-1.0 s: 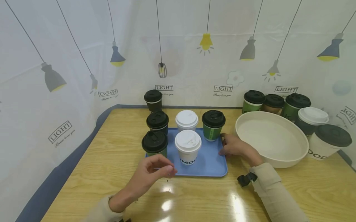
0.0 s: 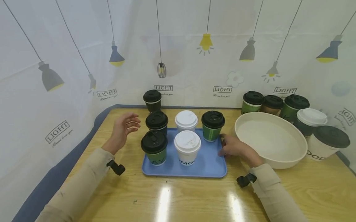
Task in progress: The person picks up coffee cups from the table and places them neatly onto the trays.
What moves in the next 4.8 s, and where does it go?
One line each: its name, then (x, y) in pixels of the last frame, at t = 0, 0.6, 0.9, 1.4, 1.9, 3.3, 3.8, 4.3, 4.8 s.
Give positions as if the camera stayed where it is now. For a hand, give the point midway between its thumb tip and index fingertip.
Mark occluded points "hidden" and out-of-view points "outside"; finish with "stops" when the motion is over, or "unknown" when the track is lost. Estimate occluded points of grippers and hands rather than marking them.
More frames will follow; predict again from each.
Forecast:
black coffee cup with black lid: (152, 101) (152, 101) (153, 100) (152, 101) (151, 103) (134, 124) (130, 134) (126, 154) (143, 174)
left hand: (139, 114) (150, 98) (152, 98) (153, 100) (154, 102) (138, 119) (134, 128) (132, 148) (148, 170)

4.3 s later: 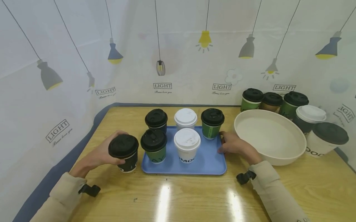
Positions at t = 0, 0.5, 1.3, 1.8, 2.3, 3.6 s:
black coffee cup with black lid: (125, 152) (142, 172) (199, 179) (217, 162) (219, 156) (216, 145)
left hand: (131, 146) (148, 168) (201, 171) (219, 155) (221, 148) (213, 149)

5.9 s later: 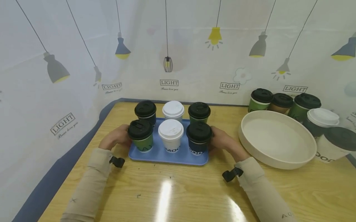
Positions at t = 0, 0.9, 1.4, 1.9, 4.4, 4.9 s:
black coffee cup with black lid: (199, 138) (167, 115) stops
blue rectangular tray: (170, 143) (146, 122) stops
round cream tray: (278, 139) (278, 139) (278, 139) (278, 139) (274, 140) (264, 142)
white coffee cup with white lid: (171, 136) (145, 114) stops
left hand: (137, 137) (115, 122) (115, 121) (110, 135) (241, 132) (230, 133)

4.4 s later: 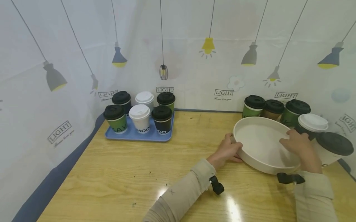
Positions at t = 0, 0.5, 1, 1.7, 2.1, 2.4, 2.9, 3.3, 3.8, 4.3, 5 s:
round cream tray: (267, 145) (257, 146) (245, 147) (222, 147) (208, 148) (205, 148) stops
white coffee cup with black lid: (330, 149) (330, 149) (330, 149) (330, 149) (330, 149) (330, 149) (330, 149) (330, 149) (328, 150) (326, 150) (302, 140)
left hand: (235, 137) (225, 138) (212, 138) (193, 140) (180, 141) (175, 141) stops

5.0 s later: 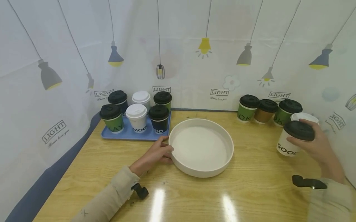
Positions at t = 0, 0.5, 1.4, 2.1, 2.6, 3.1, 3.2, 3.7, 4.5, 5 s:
white coffee cup with black lid: (294, 138) (279, 127) (244, 118) (196, 123) (183, 127) stops
right hand: (288, 125) (275, 116) (242, 110) (195, 117) (184, 120) (181, 121) (180, 121) (183, 120) (248, 115) (295, 121)

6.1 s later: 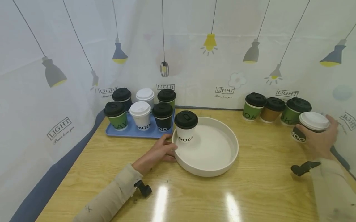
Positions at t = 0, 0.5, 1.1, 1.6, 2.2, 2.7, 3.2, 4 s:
black coffee cup with white lid: (309, 127) (309, 128) (285, 120) (251, 112) (221, 112) (210, 116) (206, 120) (205, 120)
right hand: (308, 119) (308, 119) (284, 114) (251, 107) (222, 107) (211, 111) (207, 114) (205, 115)

